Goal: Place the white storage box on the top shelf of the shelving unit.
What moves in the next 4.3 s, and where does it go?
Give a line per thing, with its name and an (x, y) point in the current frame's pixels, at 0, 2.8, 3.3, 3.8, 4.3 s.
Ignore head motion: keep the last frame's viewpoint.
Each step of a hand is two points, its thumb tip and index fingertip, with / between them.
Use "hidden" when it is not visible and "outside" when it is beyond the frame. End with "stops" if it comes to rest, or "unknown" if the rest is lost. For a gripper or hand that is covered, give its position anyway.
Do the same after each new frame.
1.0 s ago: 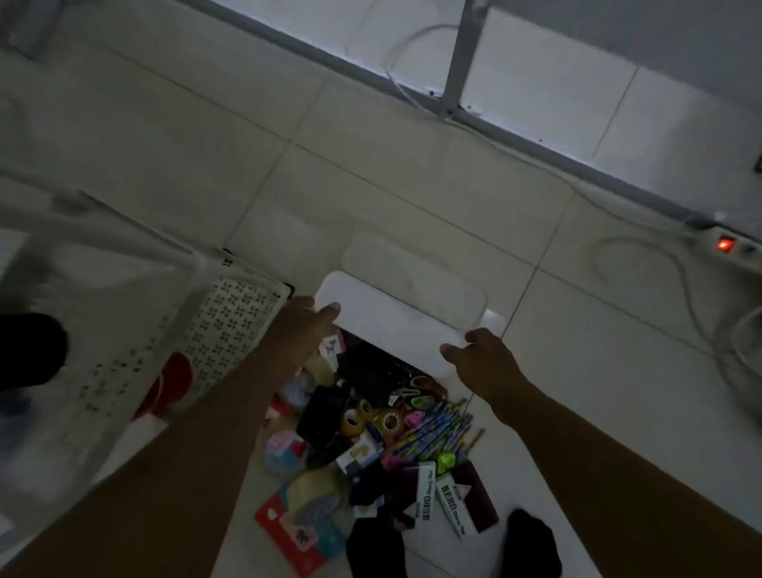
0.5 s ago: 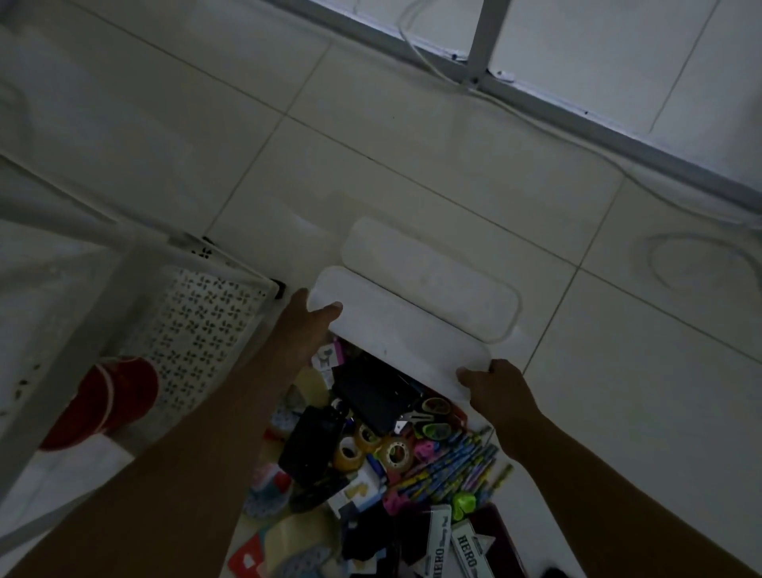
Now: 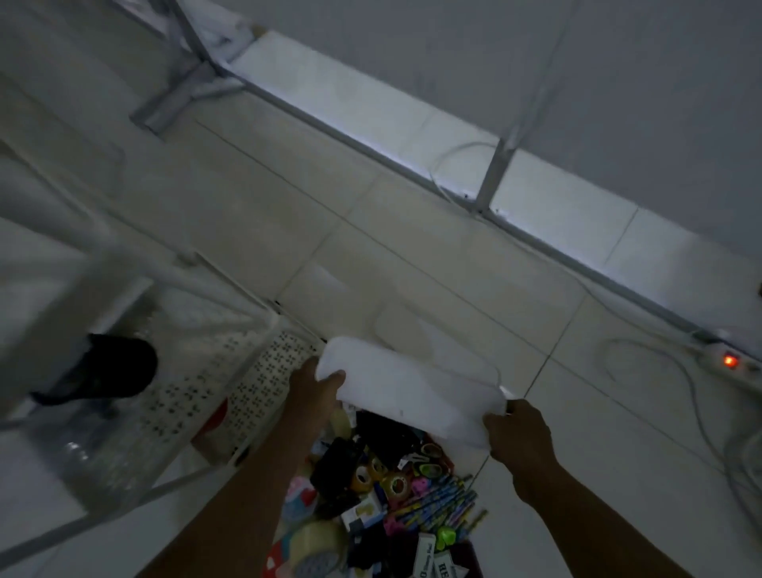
right hand: (488, 413)/(491, 410) outside/(339, 32) (437, 334)/(433, 319) (389, 321)/(378, 302) (390, 317)/(374, 309)

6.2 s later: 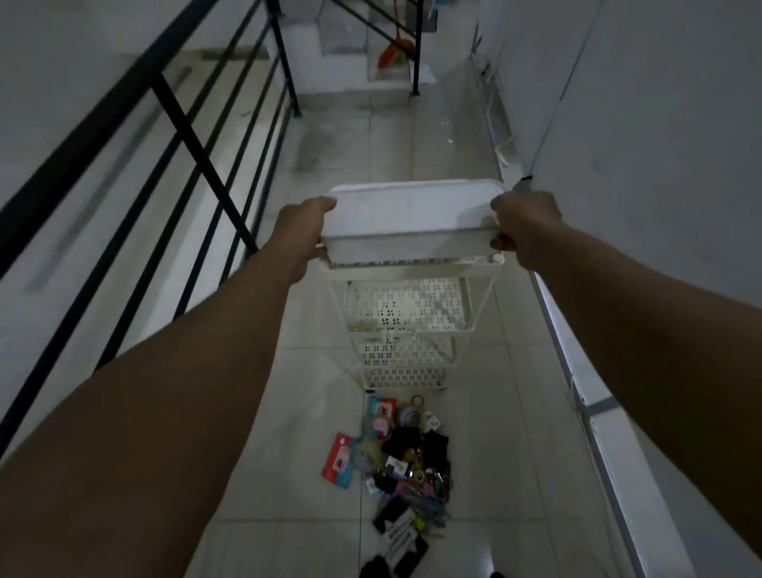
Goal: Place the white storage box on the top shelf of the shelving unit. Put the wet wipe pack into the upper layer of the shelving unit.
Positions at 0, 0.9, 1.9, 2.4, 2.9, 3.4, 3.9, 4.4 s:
left hand: (334, 197)/(332, 205) (352, 228)/(331, 230) (333, 326)/(315, 329) (367, 397)/(352, 400) (364, 408)/(356, 411) (379, 409)/(374, 413) (372, 411)/(369, 409) (345, 444)/(334, 424)
right hand: (496, 199)/(503, 205) (488, 224)/(484, 227) (495, 329)/(502, 337) (441, 397)/(439, 409) (396, 412)/(397, 414) (383, 406)/(393, 396) (376, 410)/(383, 402) (377, 406)/(381, 398)

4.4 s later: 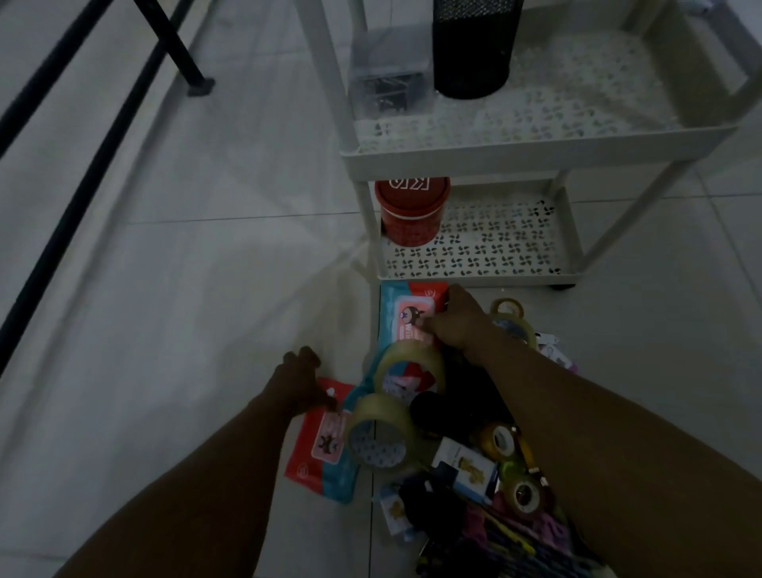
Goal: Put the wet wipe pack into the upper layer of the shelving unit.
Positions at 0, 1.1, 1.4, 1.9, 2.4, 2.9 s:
pair of red and teal wet wipe packs: (411, 319) (459, 252) (472, 278) (505, 244) outside hidden
red and teal wet wipe pack: (329, 439) (377, 310) (465, 393) (487, 357) (583, 273) hidden
left hand: (336, 405)/(315, 361) (387, 274)/(398, 290) (415, 276)/(459, 291) (468, 237)/(475, 237) (519, 49)/(518, 75) unknown
right hand: (413, 321)/(422, 303) (460, 224)/(459, 214) (465, 242)/(468, 238) (497, 219)/(495, 226) (594, 23)/(561, 72) unknown

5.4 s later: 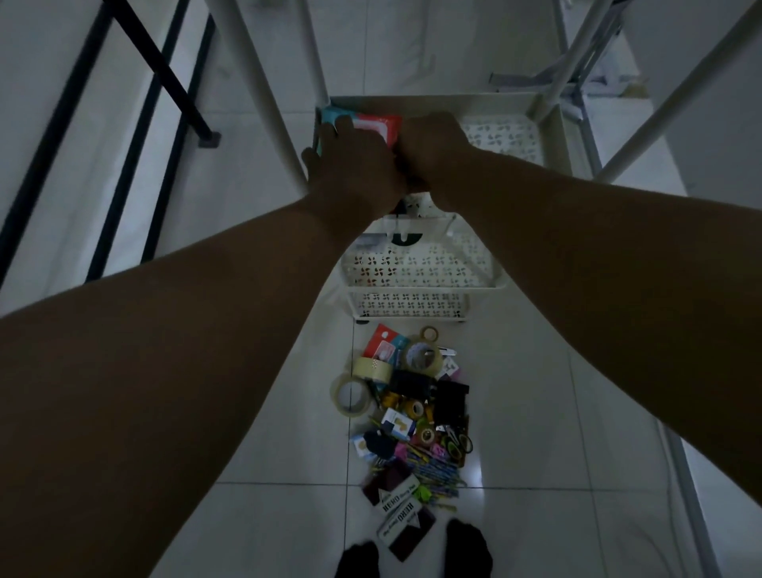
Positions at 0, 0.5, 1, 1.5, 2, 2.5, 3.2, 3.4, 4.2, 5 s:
pair of red and teal wet wipe packs: (367, 129) (357, 144) (352, 182) stops
red and teal wet wipe pack: (385, 346) (385, 346) (385, 346) (385, 346) (384, 348) (377, 351) (385, 341) (387, 344) (389, 307) (356, 136)
large roll of clear packing tape: (371, 369) (371, 369) (371, 369) (371, 369) (377, 373) (366, 386) stops
left hand: (406, 169)/(369, 126) (393, 187)/(395, 161) (374, 359)/(368, 342) (371, 368)/(357, 371) (377, 360)/(371, 362) (374, 373)/(359, 362) (375, 346)/(378, 350) (374, 351)/(378, 343) (361, 338)/(370, 315) (382, 191)/(377, 148)
right hand: (376, 141)/(379, 143) (422, 156)/(407, 167) (427, 327)/(422, 333) (426, 369)/(424, 367) (397, 343)/(395, 333) (389, 351)/(390, 331) (395, 324)/(398, 318) (396, 325)/(406, 313) (406, 289)/(403, 272) (369, 142)/(389, 132)

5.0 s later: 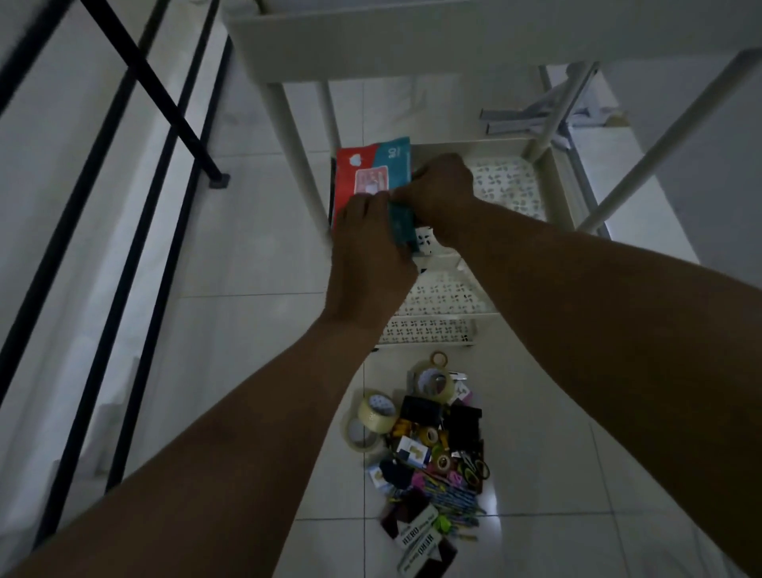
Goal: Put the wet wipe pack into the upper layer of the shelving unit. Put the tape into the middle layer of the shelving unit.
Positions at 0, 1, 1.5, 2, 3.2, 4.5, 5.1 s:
red and teal wet wipe pack: (374, 185) (361, 201) stops
large roll of clear packing tape: (377, 412) (377, 412) (381, 418) (375, 412) (366, 424) (409, 391) (448, 336)
large roll of clear packing tape: (361, 433) (361, 433) (361, 433) (361, 433) (364, 432) (407, 399) (445, 345)
large roll of clear packing tape: (431, 383) (431, 383) (432, 388) (432, 383) (363, 404) (412, 365) (455, 304)
left hand: (400, 232)/(393, 194) (389, 365)/(374, 348) (383, 402)/(358, 404) (361, 399)/(348, 393) (343, 392)/(360, 405) (395, 350)/(404, 359) (432, 280)/(439, 303)
right hand: (384, 188)/(401, 177) (433, 324)/(440, 330) (434, 385)/(449, 371) (443, 373)/(451, 371) (364, 391)/(375, 385) (416, 359)/(414, 362) (465, 294)/(461, 305)

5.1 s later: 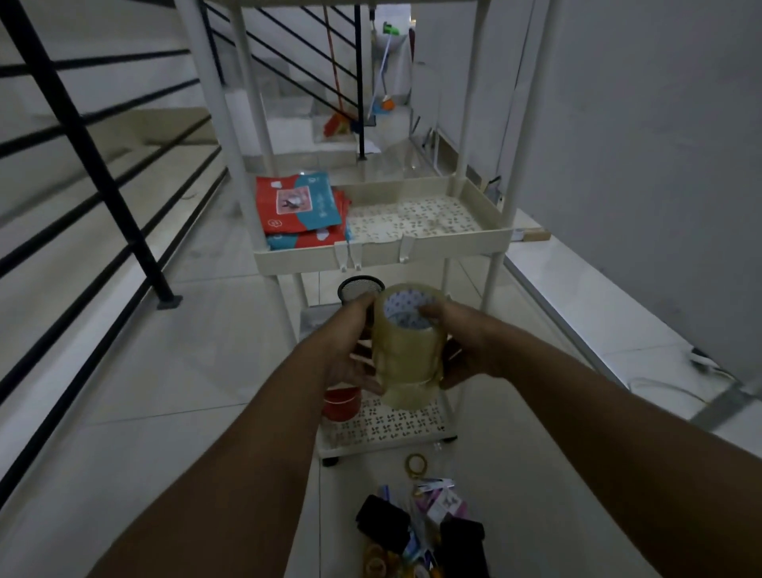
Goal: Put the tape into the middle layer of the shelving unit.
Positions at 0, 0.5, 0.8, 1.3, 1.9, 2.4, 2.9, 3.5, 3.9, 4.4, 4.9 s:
large roll of clear packing tape: (408, 358) (419, 310) (426, 303) (417, 306) (410, 303) (407, 302) (408, 310) hidden hidden hidden hidden
large roll of clear packing tape: (410, 389) (420, 332) (424, 326) (419, 326) (413, 323) (409, 323) stops
large roll of clear packing tape: (410, 317) (419, 277) (427, 274) (417, 279) (411, 276) (408, 277) (410, 285) hidden hidden hidden hidden
small yellow tape rolls: (378, 563) (378, 563) (378, 563) (378, 563) (378, 563) (378, 563) (378, 563) (378, 563) (379, 562) (379, 561) (365, 550)
small yellow tape roll: (416, 576) (416, 576) (416, 576) (416, 576) (416, 576) (416, 576) (416, 576) (416, 576) (406, 570) (394, 562) (382, 554)
left hand: (378, 290)/(394, 328) (387, 297)/(398, 297) (407, 313)/(396, 287) (420, 329)/(397, 291) (419, 335)/(391, 306) (417, 334)/(388, 302) (405, 350)/(406, 330) (367, 524)/(361, 531) (378, 556)/(379, 565) (390, 570)/(371, 573) (378, 549)/(372, 551)
right hand: (417, 302)/(419, 330) (436, 268)/(437, 282) (439, 264)/(438, 281) (427, 271)/(426, 284) (419, 266)/(428, 281) (416, 268)/(426, 277) (424, 307)/(424, 313) (405, 469)/(416, 463) outside/(403, 564) (423, 565)/(407, 542) (375, 564)/(385, 544)

